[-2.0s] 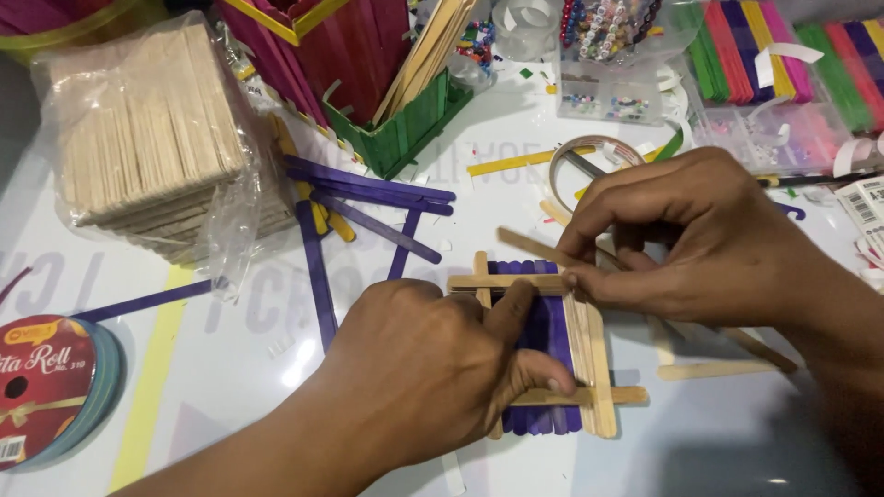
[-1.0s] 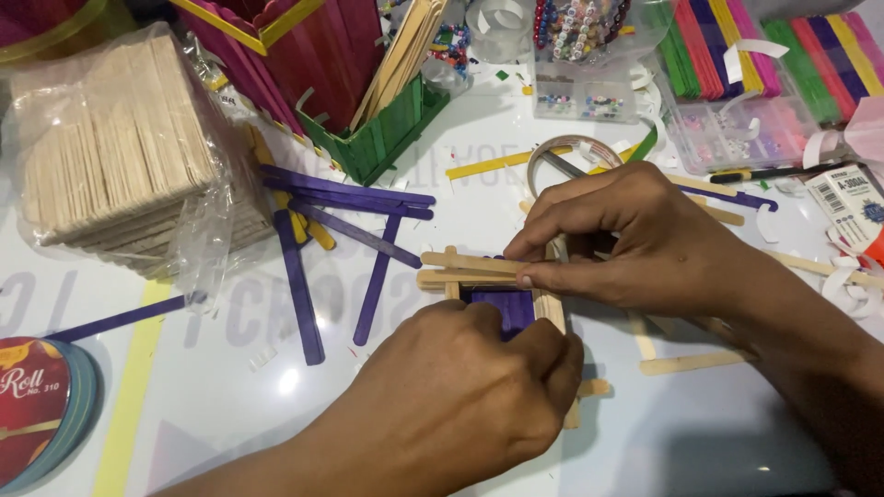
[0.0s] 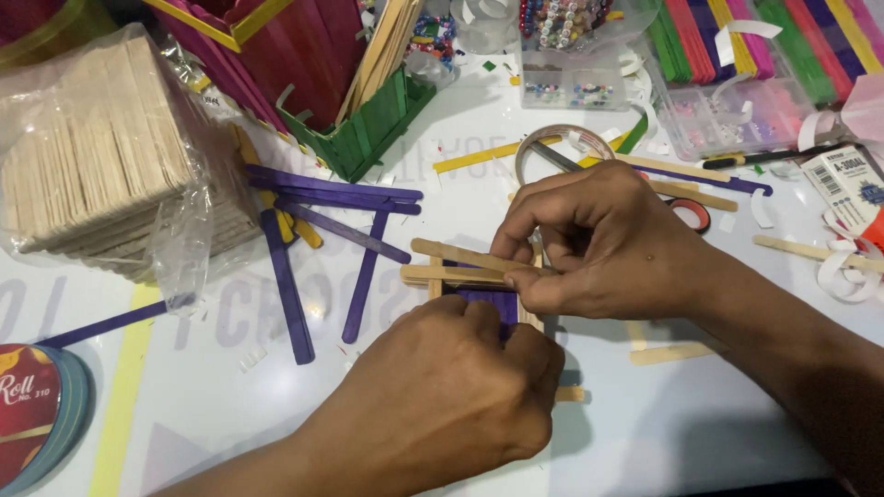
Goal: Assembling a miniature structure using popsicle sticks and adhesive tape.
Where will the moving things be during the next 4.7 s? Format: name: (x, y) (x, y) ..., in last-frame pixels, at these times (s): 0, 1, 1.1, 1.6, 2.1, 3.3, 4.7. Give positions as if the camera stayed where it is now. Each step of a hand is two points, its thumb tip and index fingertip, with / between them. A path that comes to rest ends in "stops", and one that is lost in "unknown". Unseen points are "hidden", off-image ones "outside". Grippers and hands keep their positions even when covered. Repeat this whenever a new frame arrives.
square popsicle stick frame with purple base: (489, 335) (488, 336) (488, 336) (486, 335) (486, 335) (485, 331) (498, 419)
plain wooden popsicle stick: (490, 262) (502, 261) (499, 258) (482, 266) (483, 270) (503, 188) (505, 324)
left hand: (546, 358)/(505, 364) (536, 363)/(501, 364) (539, 363)/(499, 365) (540, 365)/(501, 364) (530, 360)/(497, 373) (531, 372)/(554, 342) (399, 357)/(340, 389)
right hand: (506, 280)/(511, 271) (510, 277)/(512, 269) (511, 277)/(512, 270) (506, 274)/(496, 259) (544, 289)/(542, 283) (563, 203)/(560, 205) (598, 322)/(586, 306)

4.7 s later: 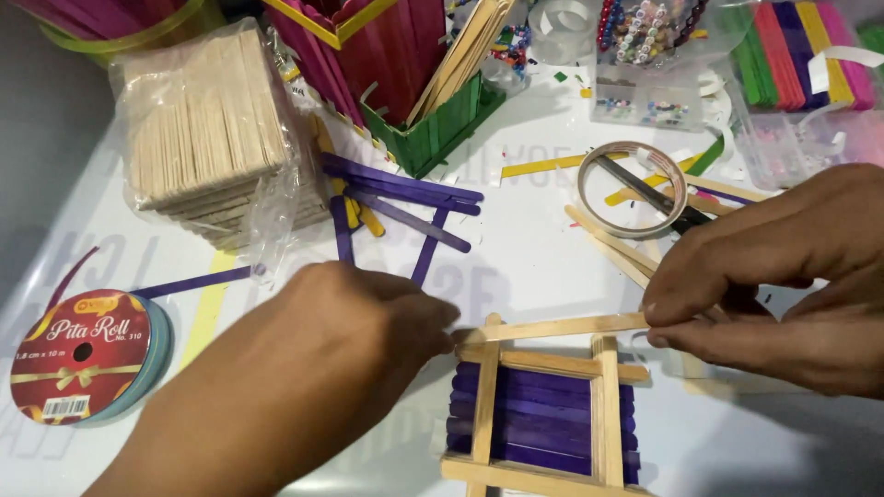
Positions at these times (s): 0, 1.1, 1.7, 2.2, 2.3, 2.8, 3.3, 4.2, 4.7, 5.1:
plain wooden popsicle stick: (564, 327) (573, 322) (552, 352) (554, 363) stops
left hand: (456, 346)/(398, 368) (472, 347)/(434, 373) (437, 359)/(408, 388) (427, 380)/(412, 403) (428, 375)/(412, 402) (431, 368)/(418, 401) (459, 365)/(425, 390) (477, 349)/(422, 386) (479, 353)/(426, 386) (486, 357)/(430, 390)
right hand: (660, 338)/(648, 321) (643, 318)/(643, 300) (626, 365)/(627, 351) (633, 388)/(641, 377) (633, 390)/(640, 381) (639, 391)/(642, 385) (652, 404)/(630, 359) (640, 378)/(646, 385) (632, 385)/(634, 367) (629, 377)/(643, 381)

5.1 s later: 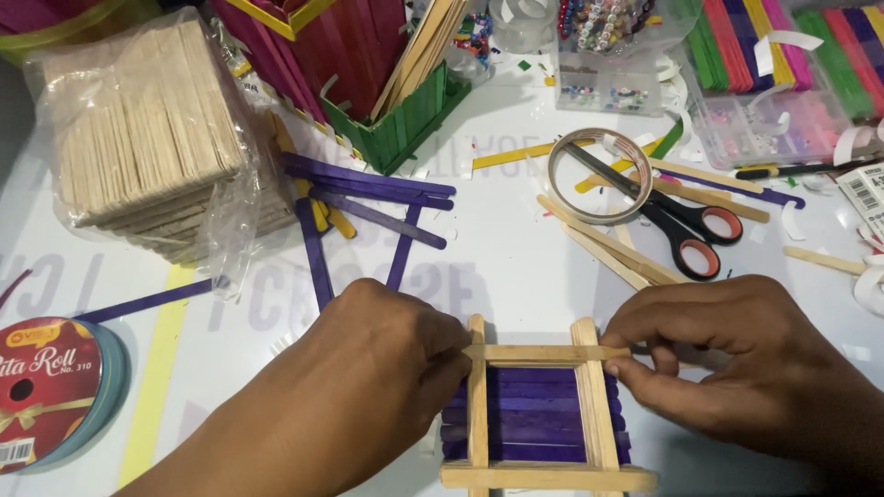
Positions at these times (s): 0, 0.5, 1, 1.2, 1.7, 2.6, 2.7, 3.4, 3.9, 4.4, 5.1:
square popsicle stick frame with purple base: (535, 414) (534, 420) (523, 422) (538, 342) (534, 360) (533, 360) (535, 360) (522, 353) (504, 339) (510, 346) (470, 410)
plain wooden popsicle stick: (540, 355) (541, 361) (518, 309) (508, 285) (518, 307) (524, 303) (527, 303) (511, 295) (459, 305) (458, 353) (410, 430)
left hand: (470, 354)/(416, 393) (456, 361)/(413, 395) (439, 357)/(427, 378) (454, 321)/(429, 340) (451, 316)/(410, 352) (449, 319)/(409, 353) (449, 324)/(416, 353) (437, 322)/(386, 362) (437, 393)/(375, 405) (420, 299)/(378, 318) (456, 312)/(479, 313)
right hand: (610, 361)/(624, 365) (624, 340)/(603, 313) (496, 366)/(477, 360) (540, 301)/(497, 296) (550, 308)/(551, 303) (592, 290)/(594, 300) (599, 279)/(595, 283) (616, 370)/(656, 375) (596, 297)/(588, 286) (576, 290)/(570, 289) (514, 320)/(479, 313)

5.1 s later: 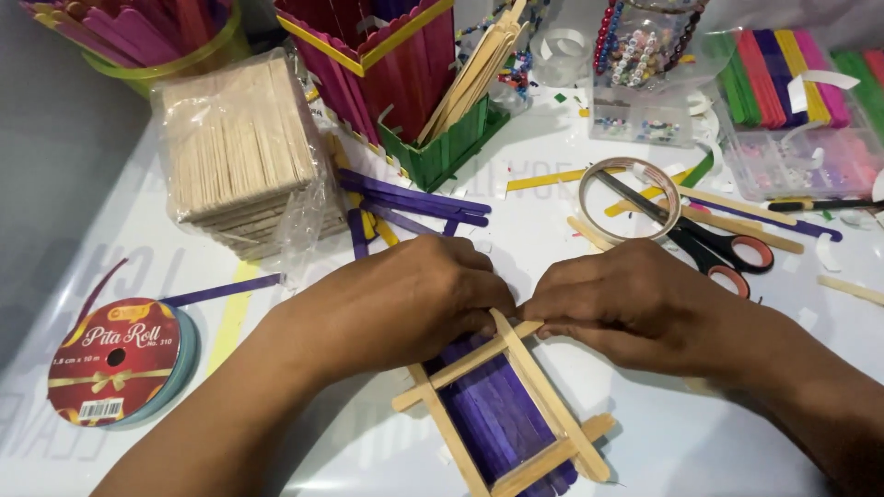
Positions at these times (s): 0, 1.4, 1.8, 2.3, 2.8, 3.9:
square popsicle stick frame with purple base: (500, 411) (493, 431) (496, 427) (561, 383) stops
plain wooden popsicle stick: (445, 425) (443, 438) (446, 437) (576, 433) stops
left hand: (491, 322)/(511, 324) (497, 337)/(527, 332) (490, 331)/(512, 329) (483, 336)/(474, 335) (477, 343)/(475, 338) (487, 329)/(455, 334)
right hand: (545, 331)/(513, 324) (536, 328)/(546, 316) (538, 335)/(545, 319) (550, 334)/(547, 327) (543, 326)/(547, 335) (535, 340)/(526, 335)

